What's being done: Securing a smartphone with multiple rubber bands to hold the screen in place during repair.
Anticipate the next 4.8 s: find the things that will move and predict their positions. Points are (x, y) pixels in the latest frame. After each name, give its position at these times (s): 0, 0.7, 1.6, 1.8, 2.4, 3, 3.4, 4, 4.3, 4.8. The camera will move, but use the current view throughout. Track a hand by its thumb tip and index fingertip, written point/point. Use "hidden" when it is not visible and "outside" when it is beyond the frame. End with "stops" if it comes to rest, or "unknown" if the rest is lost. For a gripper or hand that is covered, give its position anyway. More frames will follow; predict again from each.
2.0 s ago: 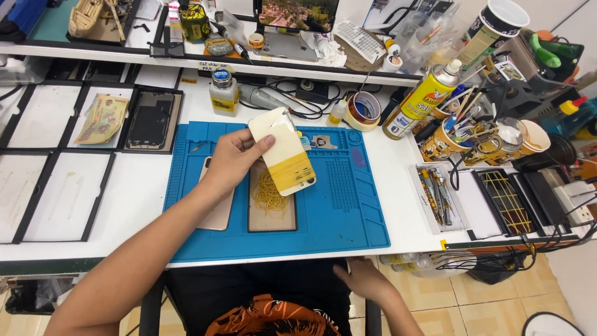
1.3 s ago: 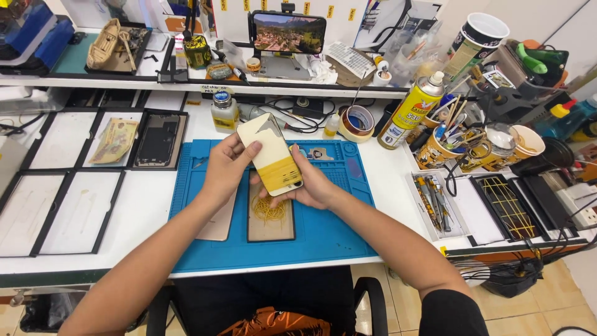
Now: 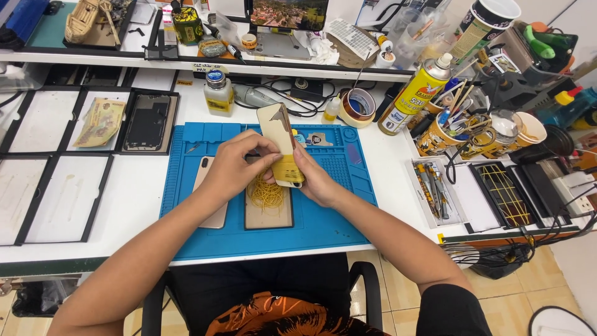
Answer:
cream smartphone wrapped in yellow rubber bands: (282, 147) (280, 148) (284, 140) (277, 148) (290, 133) (295, 130) (290, 133) (278, 149) stops
left hand: (277, 157)/(276, 151) (276, 158)/(277, 156) (278, 153)/(278, 150) (273, 155)/(273, 153) (235, 113)/(235, 115) (268, 170)/(268, 168) (261, 148)/(262, 141) (275, 160)/(274, 155) (274, 160)/(274, 156) (273, 162)/(271, 163)
right hand: (296, 149)/(279, 133) (295, 151)/(279, 136) (300, 139)/(276, 134) (294, 143)/(276, 133) (310, 132)/(272, 141) (317, 126)/(281, 134) (309, 131)/(276, 140) (293, 151)/(277, 133) (293, 149)/(275, 133) (287, 155)/(269, 142)

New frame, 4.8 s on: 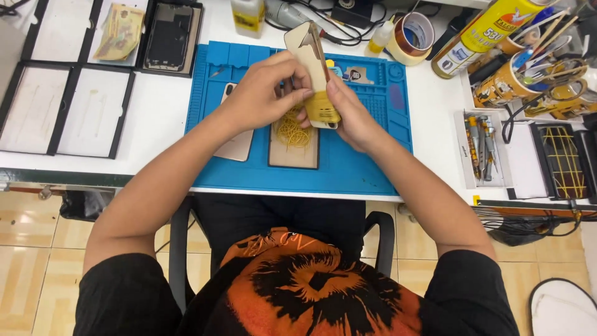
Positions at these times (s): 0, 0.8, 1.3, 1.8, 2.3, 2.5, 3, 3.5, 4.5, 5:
cream smartphone wrapped in yellow rubber bands: (314, 77) (315, 75) (318, 80) (322, 76) (309, 94) (306, 93) (307, 91) (307, 106) (331, 65) (337, 60)
left hand: (309, 91)/(307, 91) (311, 95)/(311, 89) (311, 94)/(311, 88) (309, 83)/(311, 83) (305, 77)/(310, 72) (283, 55)/(287, 55) (257, 30)/(262, 30) (238, 2)/(244, 5) (302, 101)/(306, 100) (308, 102)/(312, 78)
right hand: (327, 84)/(306, 67) (332, 81)/(311, 69) (334, 78)/(310, 65) (341, 73)/(306, 74) (323, 84)/(301, 78) (319, 88)/(294, 91) (322, 88)/(299, 92) (322, 91)/(297, 99) (351, 55)/(314, 72) (347, 66)/(326, 52)

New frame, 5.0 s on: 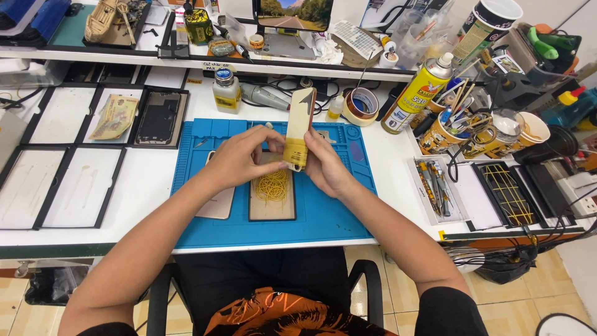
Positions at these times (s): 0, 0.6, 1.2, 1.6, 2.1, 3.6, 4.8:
cream smartphone wrapped in yellow rubber bands: (299, 129) (300, 131) (276, 144) (284, 155) (286, 154) (287, 152) (299, 139)
left hand: (279, 162)/(281, 144) (256, 129)/(275, 116) (251, 115)/(251, 104) (271, 132)/(264, 112) (269, 130)/(266, 127) (265, 127)/(263, 127) (253, 118)/(253, 118)
right hand: (308, 133)/(291, 123) (304, 135)/(298, 114) (326, 127)/(276, 131) (295, 151)/(270, 144) (288, 157)/(280, 134) (287, 163)/(279, 131) (298, 149)/(292, 119)

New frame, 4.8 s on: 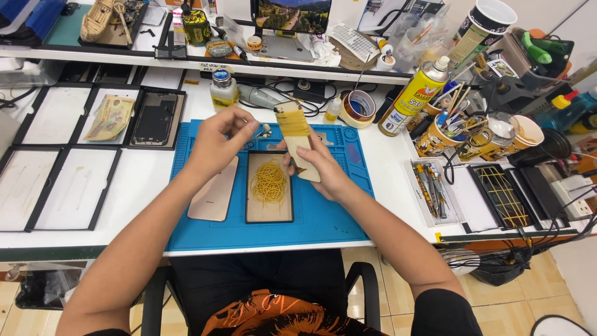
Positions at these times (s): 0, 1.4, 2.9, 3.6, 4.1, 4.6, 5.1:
cream smartphone wrapped in yellow rubber bands: (298, 141) (309, 128) (320, 127) (291, 150) stops
left hand: (252, 119)/(252, 119) (274, 157)/(273, 151) (281, 174)/(282, 174) (270, 127)/(266, 121) (267, 126)/(267, 123) stops
right hand: (296, 151)/(291, 120) (304, 139)/(305, 112) (319, 129)/(322, 105) (289, 157)/(282, 128) (288, 158)/(281, 130) stops

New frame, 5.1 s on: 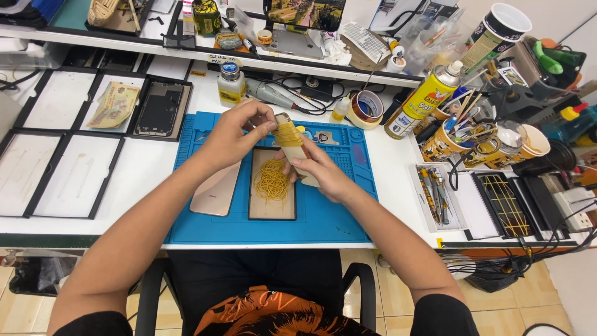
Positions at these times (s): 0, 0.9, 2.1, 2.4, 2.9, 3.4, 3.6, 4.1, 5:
left hand: (273, 122)/(274, 121) (255, 105)/(259, 108) (279, 127)/(277, 119) (279, 124)/(277, 121) (278, 125)/(276, 122) (276, 125)/(276, 122) (272, 121)/(274, 121) (274, 125)/(271, 123) (269, 125)/(263, 140)
right hand: (294, 160)/(287, 128) (292, 165)/(281, 132) (294, 159)/(289, 125) (294, 162)/(289, 127) (293, 162)/(287, 128) (293, 162)/(287, 128) (293, 161)/(287, 127) (293, 161)/(285, 129) (287, 170)/(277, 128)

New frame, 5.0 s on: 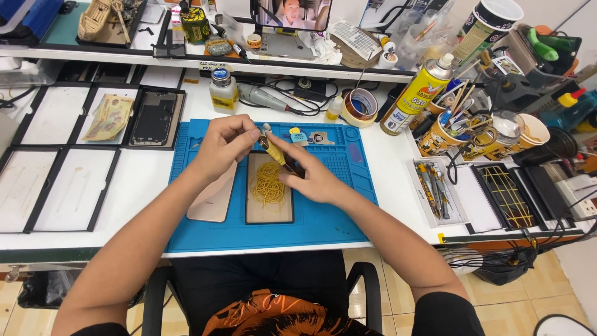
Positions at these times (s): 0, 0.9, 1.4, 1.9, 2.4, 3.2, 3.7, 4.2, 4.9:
cream smartphone wrapped in yellow rubber bands: (281, 156) (309, 145) (290, 160) (286, 165) (287, 164) (287, 164) (287, 167) (286, 167) (291, 166)
left hand: (258, 129)/(253, 144) (278, 163)/(270, 166) (273, 135)/(271, 125) (273, 142)/(273, 135) (274, 141)/(273, 133) (273, 141)/(272, 138) (279, 143)/(278, 138) (275, 141)/(276, 140) (277, 143)/(272, 145)
right hand: (279, 173)/(268, 132) (293, 146)/(288, 141) (276, 160)/(269, 155) (269, 161)/(267, 163) (269, 161)/(269, 164) (270, 160)/(269, 162) (273, 163)/(273, 165) (273, 164)/(271, 166) (277, 161)/(277, 157)

